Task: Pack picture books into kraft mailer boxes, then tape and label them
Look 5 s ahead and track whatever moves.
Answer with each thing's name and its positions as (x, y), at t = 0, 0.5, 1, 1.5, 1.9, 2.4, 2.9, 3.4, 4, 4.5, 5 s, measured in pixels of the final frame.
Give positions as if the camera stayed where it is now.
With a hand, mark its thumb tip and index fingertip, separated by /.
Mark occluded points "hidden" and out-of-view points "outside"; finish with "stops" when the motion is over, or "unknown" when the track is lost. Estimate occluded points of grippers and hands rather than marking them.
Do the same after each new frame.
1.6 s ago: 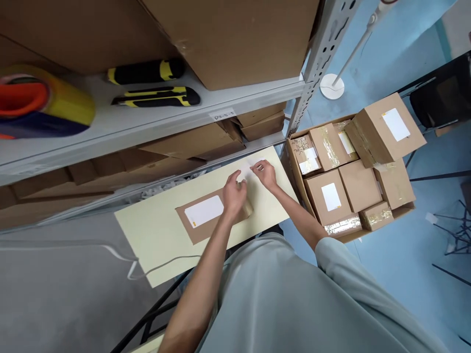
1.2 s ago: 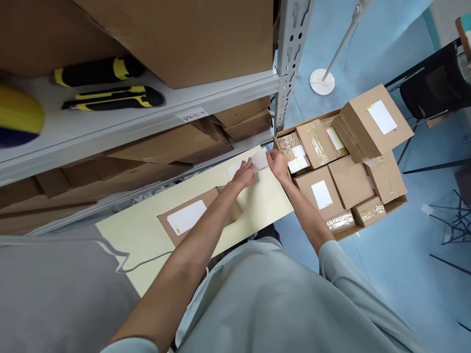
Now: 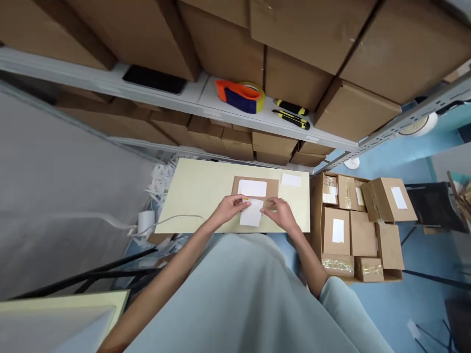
white shipping label: (252, 213) (225, 202) (228, 181) (227, 179) (215, 200) (202, 202) (206, 206) (230, 195) (255, 202) (264, 207) (253, 203)
left hand: (253, 202)/(250, 201) (204, 191)/(210, 192) (179, 211)/(187, 210) (177, 207)/(183, 209) (185, 203)/(191, 205) (171, 205)/(173, 205) (81, 165)/(78, 165) (190, 186)/(198, 192) (248, 201)/(245, 205) (258, 206)/(254, 210) (251, 206)/(246, 210)
right hand: (258, 208)/(262, 205) (210, 209)/(230, 216) (199, 194)/(216, 202) (198, 191)/(216, 199) (188, 198)/(200, 198) (182, 205)/(184, 207) (181, 204)/(187, 210) (212, 202)/(215, 205) (252, 217)/(250, 221) (273, 205)/(275, 210) (264, 199)/(264, 200)

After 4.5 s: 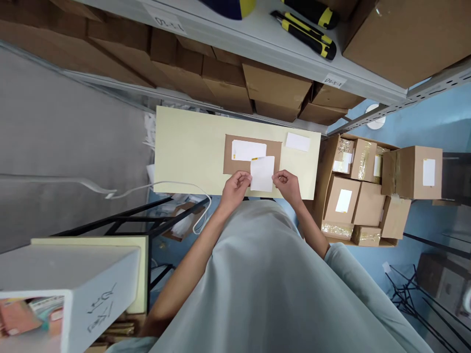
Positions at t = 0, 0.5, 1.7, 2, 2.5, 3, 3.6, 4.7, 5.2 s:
kraft mailer box: (252, 156) (252, 156) (252, 156) (252, 156) (252, 156) (251, 156) (291, 186) (381, 245) (412, 229)
white shipping label: (262, 174) (248, 168) (247, 151) (247, 148) (249, 152) (251, 153) (294, 182) (388, 245) (424, 230)
left hand: (253, 176)/(249, 179) (244, 174)/(240, 177) (252, 163)/(249, 166) (242, 155)/(242, 143) (246, 157)/(237, 141) unknown
right hand: (271, 175)/(273, 180) (260, 166)/(261, 168) (256, 139)/(254, 139) (249, 152)/(253, 139) (255, 157)/(260, 144) (272, 168)/(283, 160) (308, 216)/(308, 202) (383, 278)/(374, 261) (414, 258)/(404, 246)

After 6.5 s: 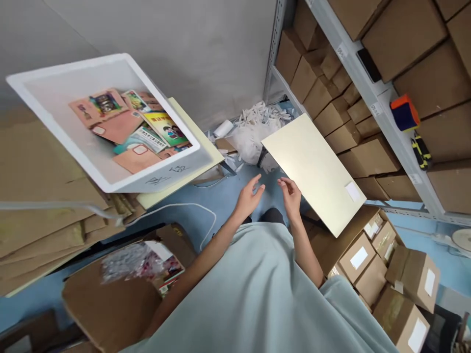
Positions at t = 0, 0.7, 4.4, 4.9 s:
white foam wrap roll: (224, 128) (224, 128) (236, 53) (337, 13)
right hand: (282, 182)/(280, 180) (259, 114)/(257, 116) (264, 66)/(266, 75) (338, 93)/(336, 91)

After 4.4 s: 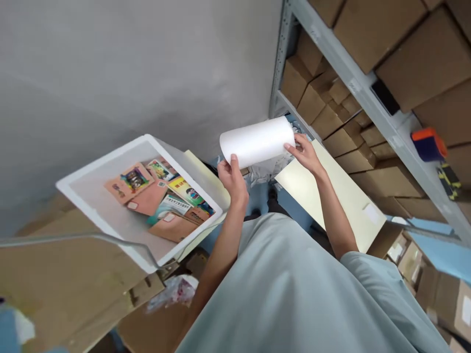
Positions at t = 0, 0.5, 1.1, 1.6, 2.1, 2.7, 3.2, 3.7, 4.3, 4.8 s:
white foam wrap roll: (258, 142) (332, 149) (450, 230) (417, 240) (410, 233) (412, 227) (413, 232) (421, 247) (415, 258) (458, 279)
left hand: (232, 155)/(235, 159) (343, 169)/(316, 164) outside (453, 250)/(439, 234) (453, 232)/(429, 222) (457, 240)/(436, 225) (458, 246)/(444, 233) outside/(446, 246) (457, 269)/(434, 248) (446, 282)/(442, 260)
right hand: (284, 147)/(284, 142) (375, 212)/(366, 187) (469, 285)/(454, 271) (435, 282)/(419, 273) (417, 266)/(406, 262) (426, 263)/(411, 257) (437, 268)/(420, 257) (439, 280)/(433, 274) (437, 290)/(435, 287) outside

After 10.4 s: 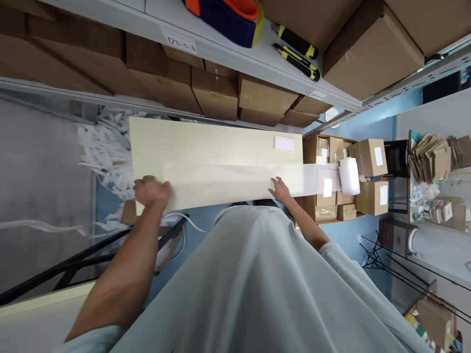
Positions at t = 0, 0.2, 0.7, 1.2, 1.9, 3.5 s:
pink picture book: hidden hidden hidden outside outside (88, 306)
left hand: (171, 182)/(162, 179) (207, 175)/(198, 169) (271, 186)/(265, 179) (228, 200)/(225, 195) outside unknown
right hand: (270, 190)/(271, 179) (271, 193)/(272, 182) (283, 192)/(284, 184) (270, 194)/(269, 186) outside outside

